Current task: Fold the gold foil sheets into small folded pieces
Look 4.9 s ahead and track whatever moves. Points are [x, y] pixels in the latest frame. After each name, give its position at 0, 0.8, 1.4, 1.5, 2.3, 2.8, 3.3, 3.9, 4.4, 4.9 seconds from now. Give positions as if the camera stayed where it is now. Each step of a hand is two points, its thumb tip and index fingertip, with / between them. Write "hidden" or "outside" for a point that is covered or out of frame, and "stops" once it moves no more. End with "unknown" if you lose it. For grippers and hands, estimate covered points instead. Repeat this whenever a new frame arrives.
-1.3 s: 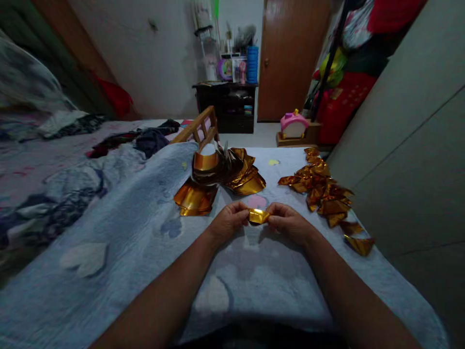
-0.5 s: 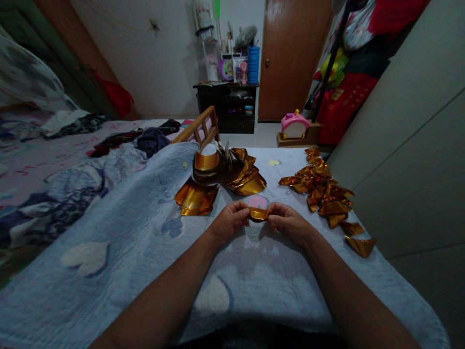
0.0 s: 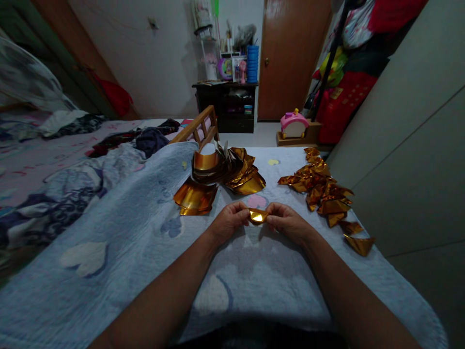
left hand: [251, 212]/[248, 215] [250, 216]/[248, 212] [250, 215]/[249, 207] [250, 215]/[248, 203] [253, 214]/[249, 211] stops
right hand: [265, 219]/[268, 218] [270, 208]/[268, 208] [266, 211]/[270, 209] [266, 211]/[270, 211] [267, 215]/[270, 214] [266, 216]/[268, 219] stops

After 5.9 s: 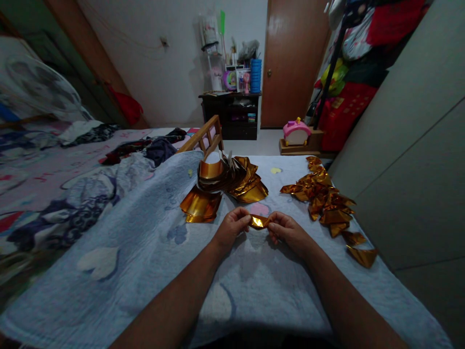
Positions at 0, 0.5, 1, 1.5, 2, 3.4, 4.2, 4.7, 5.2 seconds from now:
small folded gold foil piece: [259, 222] [259, 220] [296, 193] [355, 193] hidden [357, 212] stops
gold foil sheet with pale back: [201, 206] [201, 206] [201, 206] [201, 206] [201, 206] [202, 201] [207, 198] [222, 199] [259, 205]
left hand: [253, 217]/[250, 219] [250, 214]/[249, 217] [254, 219]/[252, 214] [254, 221]/[253, 218] [254, 222]/[253, 222] [214, 206]/[217, 207] [207, 200]/[208, 202] [217, 206]/[218, 200] [244, 221]/[248, 222]
right hand: [267, 224]/[270, 226] [269, 225]/[270, 226] [300, 203]/[304, 203] [342, 198]/[352, 204] [339, 201]/[348, 200] [295, 211]/[293, 210] [294, 211]/[292, 210] [293, 212]/[291, 211] [277, 218]/[277, 212]

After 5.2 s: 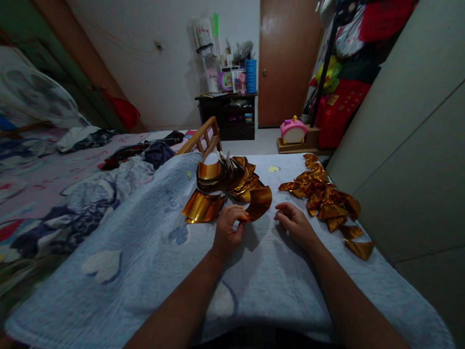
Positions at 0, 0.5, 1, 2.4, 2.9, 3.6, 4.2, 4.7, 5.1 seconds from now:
gold foil sheet with pale back: [258, 204] [266, 213] [268, 219] [267, 226] [266, 233] [262, 228] [264, 229] [266, 225] [265, 225]
left hand: [243, 219]/[247, 220] [255, 226]/[259, 225] [253, 219]/[258, 220] [253, 234]/[260, 226] [259, 239]/[260, 237] [251, 229]/[249, 219] [256, 232]/[257, 224] [255, 219]/[251, 224] [255, 218]/[252, 224]
right hand: [276, 215]/[275, 210] [276, 214]/[276, 207] [278, 212]/[277, 210] [278, 234]/[272, 228] [276, 233]/[273, 235] [270, 227]/[269, 222] [273, 226]/[270, 218] [273, 222]/[272, 219] [272, 222]/[274, 222]

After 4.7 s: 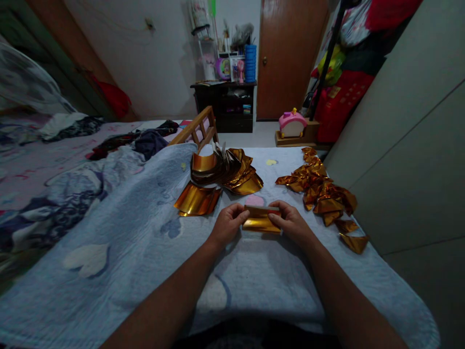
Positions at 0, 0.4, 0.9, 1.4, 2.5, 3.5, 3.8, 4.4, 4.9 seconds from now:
left hand: [250, 213]/[246, 218] [250, 212]/[247, 217] [251, 213]/[248, 217] [249, 211]/[247, 217] [247, 213]/[246, 219] [242, 217]/[242, 216] [245, 218]/[248, 218] [252, 229]/[253, 225] [251, 230]/[253, 226]
right hand: [268, 216]/[268, 213] [268, 216]/[270, 216] [267, 215]/[271, 217] [267, 215]/[268, 217] [269, 212]/[269, 217] [267, 216]/[267, 219] [268, 216]/[268, 218] [269, 215]/[267, 217] [259, 227]/[255, 231]

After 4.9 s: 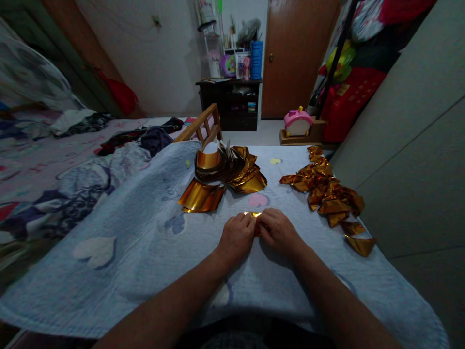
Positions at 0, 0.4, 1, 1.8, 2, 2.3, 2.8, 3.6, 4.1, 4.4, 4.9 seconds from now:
gold foil sheet with pale back: [256, 220] [255, 224] [253, 224] [260, 225] [260, 224] [256, 224] [255, 218] [257, 215] [261, 209] [259, 211] [256, 217]
left hand: [254, 229]/[256, 225] [249, 229]/[257, 220] [248, 232]/[255, 217] [245, 232]/[254, 218] [246, 231]/[254, 222] [250, 238]/[254, 226] [255, 228]/[259, 224] [246, 213]/[246, 216] [251, 217]/[252, 215] [252, 224]/[254, 221] [248, 221]/[253, 220]
right hand: [262, 226]/[258, 230] [260, 226]/[257, 228] [251, 230]/[257, 223] [284, 234]/[280, 219] [278, 230]/[277, 220] [263, 234]/[263, 233] [259, 226]/[255, 227] [283, 208]/[281, 215] [276, 217]/[272, 216] [277, 222]/[269, 220] [265, 231]/[261, 232]

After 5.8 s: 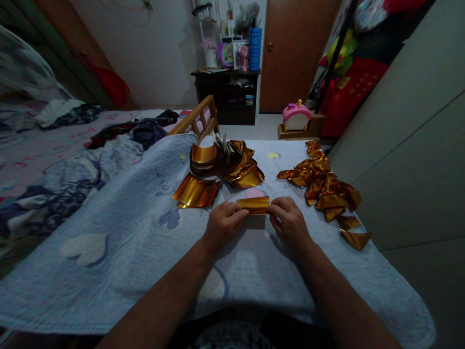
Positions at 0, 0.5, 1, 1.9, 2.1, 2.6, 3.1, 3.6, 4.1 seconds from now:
gold foil sheet with pale back: [254, 206] [253, 215] stops
left hand: [244, 214]/[248, 213] [245, 225]/[248, 225] [247, 224]/[247, 227] [243, 221]/[244, 224] [243, 221]/[244, 223] [243, 221]/[243, 222] [242, 221]/[241, 223] [241, 221]/[244, 223] [250, 238]/[253, 231]
right hand: [272, 211]/[264, 214] [265, 223]/[261, 226] [265, 225]/[263, 231] [265, 221]/[264, 226] stops

